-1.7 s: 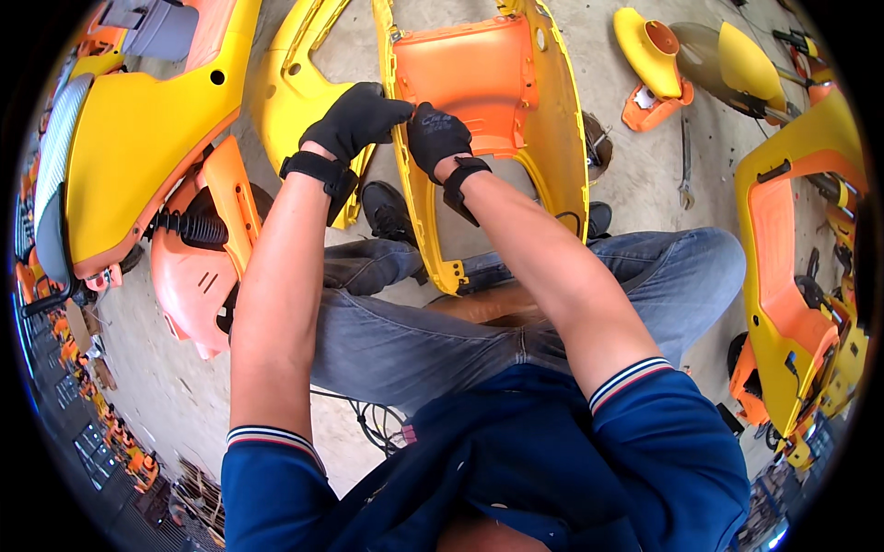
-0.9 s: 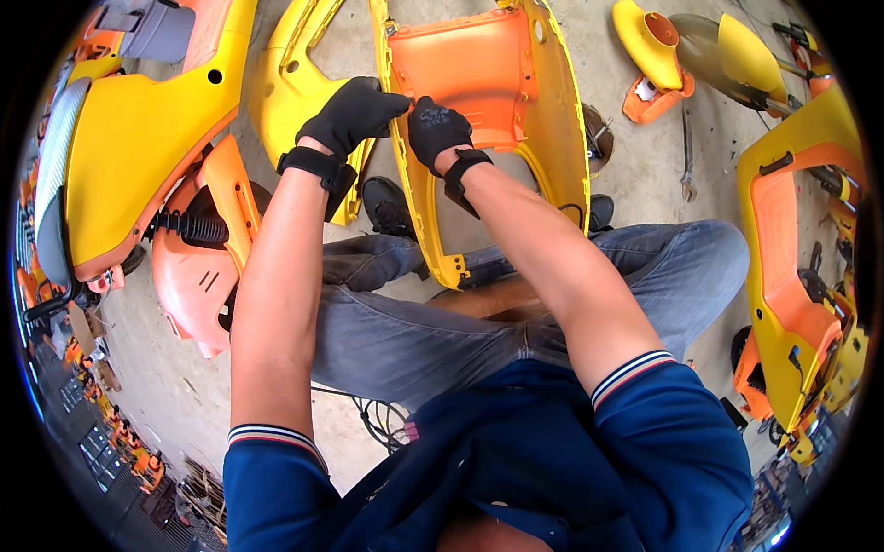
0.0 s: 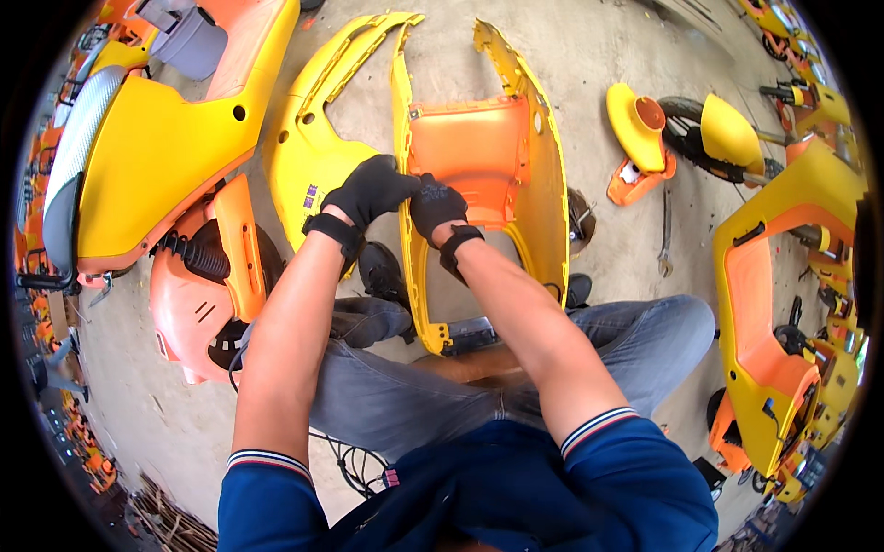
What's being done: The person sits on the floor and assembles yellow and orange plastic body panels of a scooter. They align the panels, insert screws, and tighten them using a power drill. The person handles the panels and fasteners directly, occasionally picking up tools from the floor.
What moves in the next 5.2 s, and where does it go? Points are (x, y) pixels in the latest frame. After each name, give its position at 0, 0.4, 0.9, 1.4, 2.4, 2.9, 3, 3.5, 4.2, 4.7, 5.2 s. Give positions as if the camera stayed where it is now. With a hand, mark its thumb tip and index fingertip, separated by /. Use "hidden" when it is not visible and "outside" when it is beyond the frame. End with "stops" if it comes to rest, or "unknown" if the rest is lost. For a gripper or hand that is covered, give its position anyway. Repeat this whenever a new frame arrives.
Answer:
yellow scooter body shell with orange center panel: (474, 156) (474, 157) (470, 157) (471, 160) (487, 161) (486, 155) (477, 159) (426, 112) (504, 67) stops
left hand: (413, 183)/(400, 183) (418, 181)/(398, 184) (412, 177)/(402, 182) (410, 178)/(406, 182) (443, 171)/(425, 173) (423, 135)/(413, 155) (396, 132)/(385, 150) (356, 152)/(349, 150) (401, 87)/(371, 74) (385, 99)/(362, 98) (410, 152)/(373, 129)
right hand: (417, 192)/(423, 186) (413, 204)/(416, 194) (411, 191)/(423, 195) (410, 186)/(422, 193) (414, 278)/(433, 265) (466, 218)/(468, 199) (497, 180)/(486, 168) (535, 60)/(522, 43) (536, 196)/(515, 189) (512, 199)/(510, 184) (539, 197)/(515, 200)

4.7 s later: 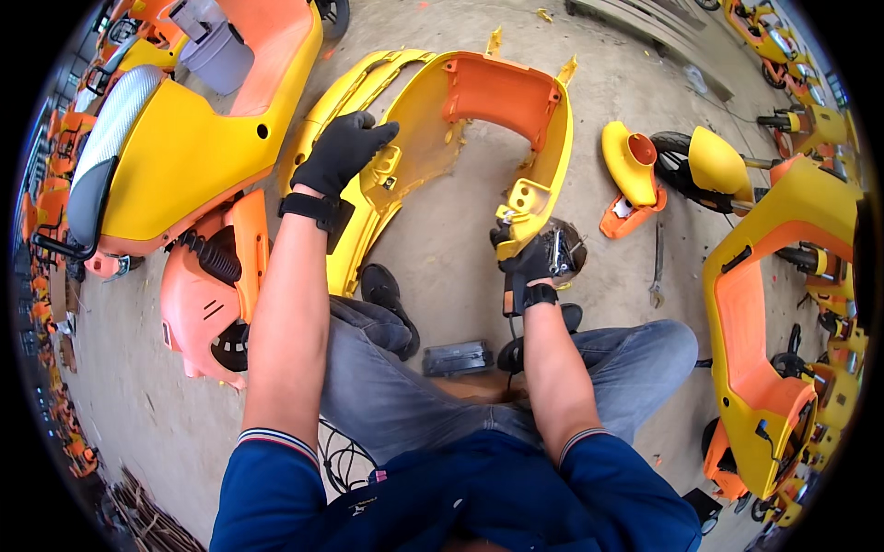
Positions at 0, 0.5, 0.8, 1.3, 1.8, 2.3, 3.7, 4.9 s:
left hand: (394, 131)/(373, 129) (412, 179)/(381, 158) (410, 161)/(379, 142) (429, 165)/(394, 155) (415, 191)/(388, 189) (412, 197)/(388, 162) (411, 171)/(386, 151) (388, 171)/(380, 155)
right hand: (506, 229)/(505, 215) (533, 229)/(510, 231) (538, 227)/(524, 224) (532, 243)/(529, 232) (526, 255)/(529, 246) (522, 241)/(529, 228) (519, 228)/(534, 219) (523, 226)/(534, 220)

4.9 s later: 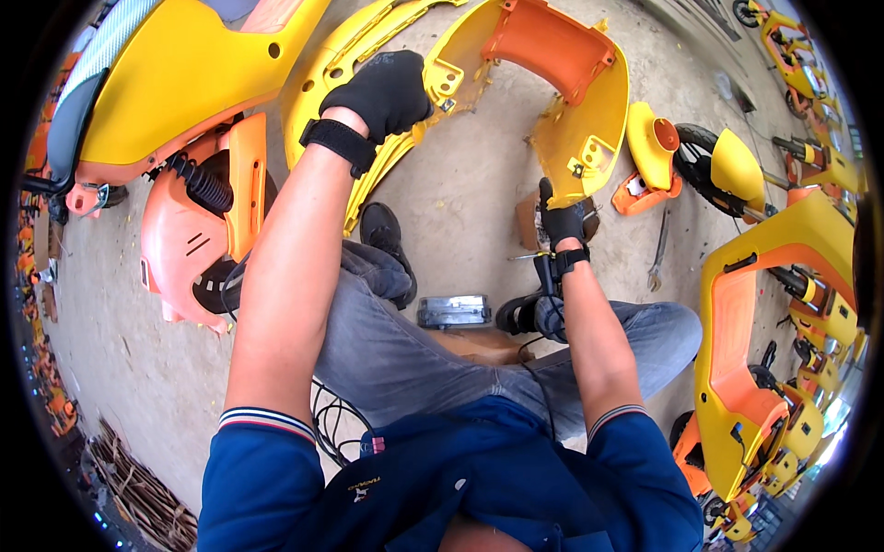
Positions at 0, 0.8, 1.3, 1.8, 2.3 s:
left hand: (423, 102)/(414, 83) (437, 132)/(421, 101) (443, 126)/(417, 99) (439, 138)/(421, 108) (448, 140)/(415, 111)
right hand: (541, 185)/(552, 181) (534, 196)/(556, 186) (546, 212)/(546, 208) (549, 210)/(551, 200) (604, 175)/(605, 170)

